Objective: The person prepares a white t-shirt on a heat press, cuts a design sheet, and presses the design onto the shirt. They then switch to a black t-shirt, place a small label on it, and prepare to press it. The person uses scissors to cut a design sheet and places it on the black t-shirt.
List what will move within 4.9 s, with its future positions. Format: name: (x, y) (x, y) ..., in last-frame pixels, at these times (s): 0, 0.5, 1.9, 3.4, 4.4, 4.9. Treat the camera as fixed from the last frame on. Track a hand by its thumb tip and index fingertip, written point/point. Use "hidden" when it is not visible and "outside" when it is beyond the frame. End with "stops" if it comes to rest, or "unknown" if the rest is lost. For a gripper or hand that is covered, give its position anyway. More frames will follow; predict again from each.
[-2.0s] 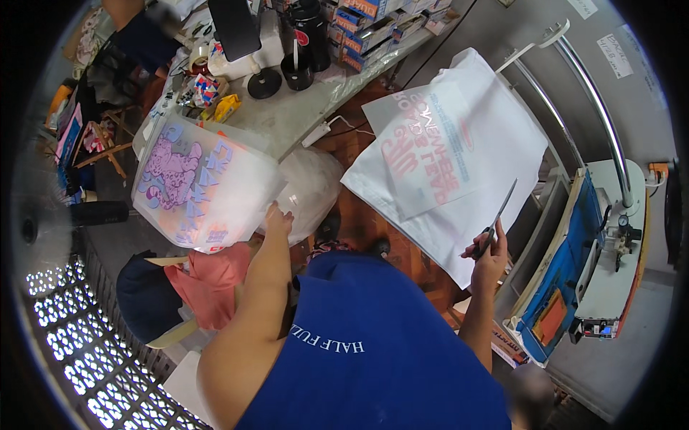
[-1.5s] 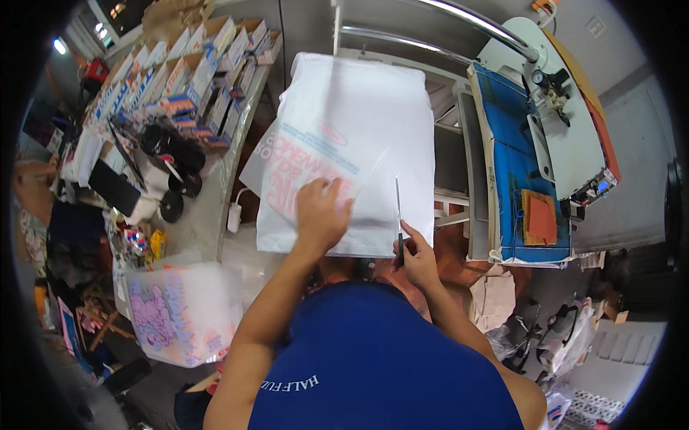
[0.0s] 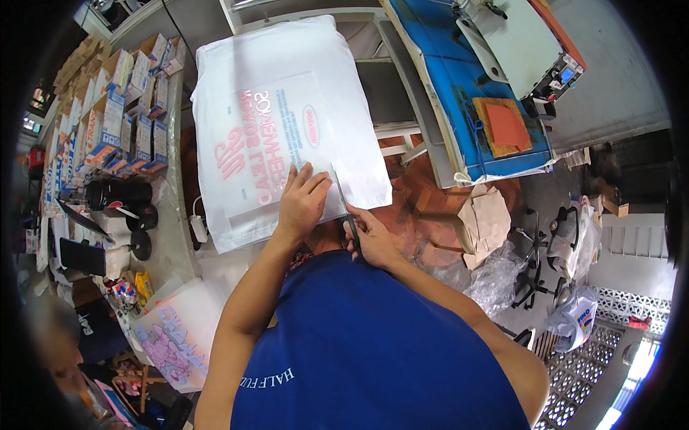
black-handled scissors: (348, 213) (351, 204) (349, 191) (348, 195) (338, 146) (441, 72)
clear transfer sheet with pink lettering: (267, 145) (277, 150) (278, 151) (278, 148) (278, 168) (278, 169)
left hand: (324, 188)/(327, 181) (332, 194)/(337, 186) (330, 194)/(334, 186) (332, 192)/(337, 182) (330, 220)/(332, 210) (346, 182)/(346, 167)
right hand: (346, 226)/(345, 207) (345, 207)/(346, 194) (344, 196)/(346, 182) (345, 206)/(346, 190) (335, 144)/(334, 134) (437, 72)/(435, 54)

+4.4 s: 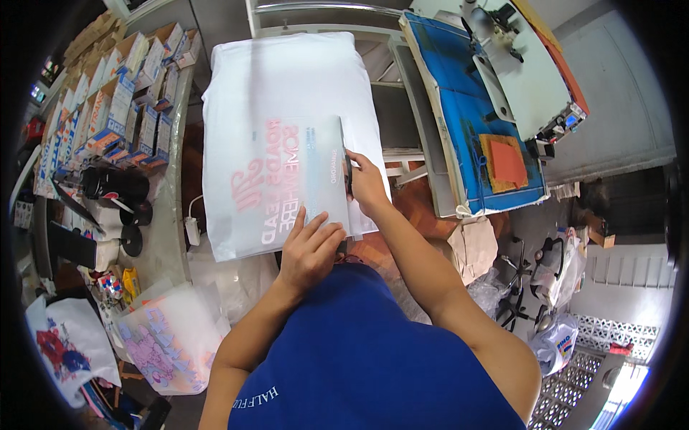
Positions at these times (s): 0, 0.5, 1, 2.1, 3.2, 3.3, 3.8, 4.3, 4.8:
black-handled scissors: (347, 167) (458, 110) hidden hidden hidden hidden hidden hidden hidden
clear transfer sheet with pink lettering: (282, 181) (280, 181) (299, 177) (244, 213) (288, 119) (287, 117) (290, 121) (284, 129) (287, 121)
left hand: (336, 241)/(339, 231) (352, 204)/(354, 190) (224, 291)/(225, 291) (203, 252)/(206, 246) (232, 128)/(222, 123) (228, 139)/(220, 128) (242, 72)/(248, 62) (242, 58)/(251, 52) (239, 168)/(235, 150)
right hand: (344, 165)/(343, 154) (454, 109)/(454, 92) (579, 82)/(575, 77) (283, 216)/(278, 203) (339, 133)/(350, 117) (334, 148)/(346, 129) (329, 152)/(341, 131) stops

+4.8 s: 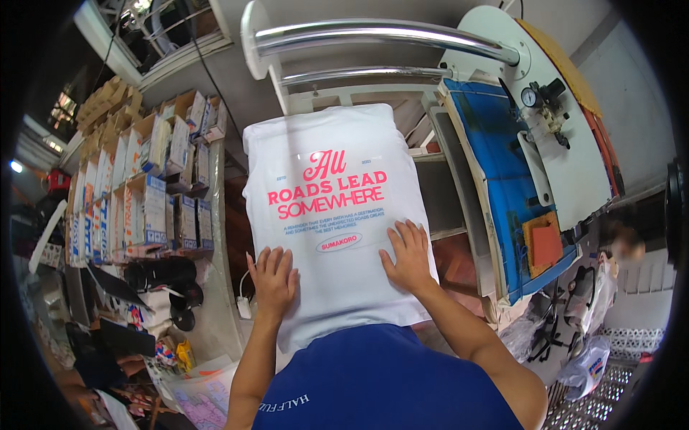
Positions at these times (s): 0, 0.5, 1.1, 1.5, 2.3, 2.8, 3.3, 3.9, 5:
clear transfer sheet with pink lettering: (329, 200) (330, 177) stops
left hand: (294, 271)/(287, 253) (296, 256)/(284, 233) stops
right hand: (384, 251)/(391, 229) (381, 238)/(394, 212) (381, 238)/(393, 212) unknown

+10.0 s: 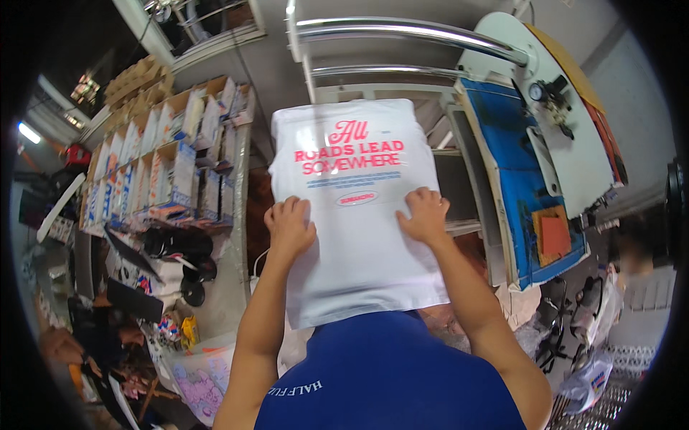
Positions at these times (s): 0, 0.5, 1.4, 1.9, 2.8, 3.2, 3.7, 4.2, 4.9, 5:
left hand: (308, 223)/(305, 204) (272, 167)/(273, 165) (267, 177)/(265, 165) (303, 226)/(302, 212) (303, 223)/(304, 209) (303, 224)/(304, 209) (303, 225)/(303, 208) (268, 233)/(266, 227) (110, 245)/(115, 236) (111, 243)/(116, 236)
right hand: (401, 212)/(411, 200) (424, 147)/(420, 146) (434, 151)/(436, 143) (405, 220)/(410, 199) unknown

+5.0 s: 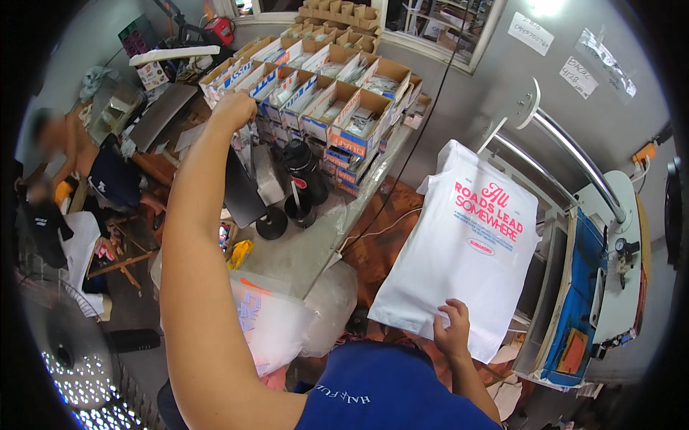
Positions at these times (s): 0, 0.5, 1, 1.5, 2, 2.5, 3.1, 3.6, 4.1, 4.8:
black tablet: (245, 135) (240, 79) (408, 57) (514, 129) (366, 72) (231, 100) (248, 142) (249, 151) (260, 152) (294, 155)
left hand: (239, 120)/(249, 119) (212, 43)/(225, 35) outside (552, 14)/(543, 5) outside (206, 55)/(226, 50) (229, 113)/(240, 109) (232, 123)/(242, 119) (245, 116)/(259, 113) (425, 248)/(428, 243)
right hand: (439, 316)/(442, 308) (426, 294)/(428, 285) (487, 233)/(495, 219) (520, 245)/(530, 228) (477, 282)/(485, 267) (465, 303)/(474, 287) (467, 306)/(475, 288) (467, 306)/(475, 288) (467, 305)/(475, 288) (499, 299)/(508, 290)

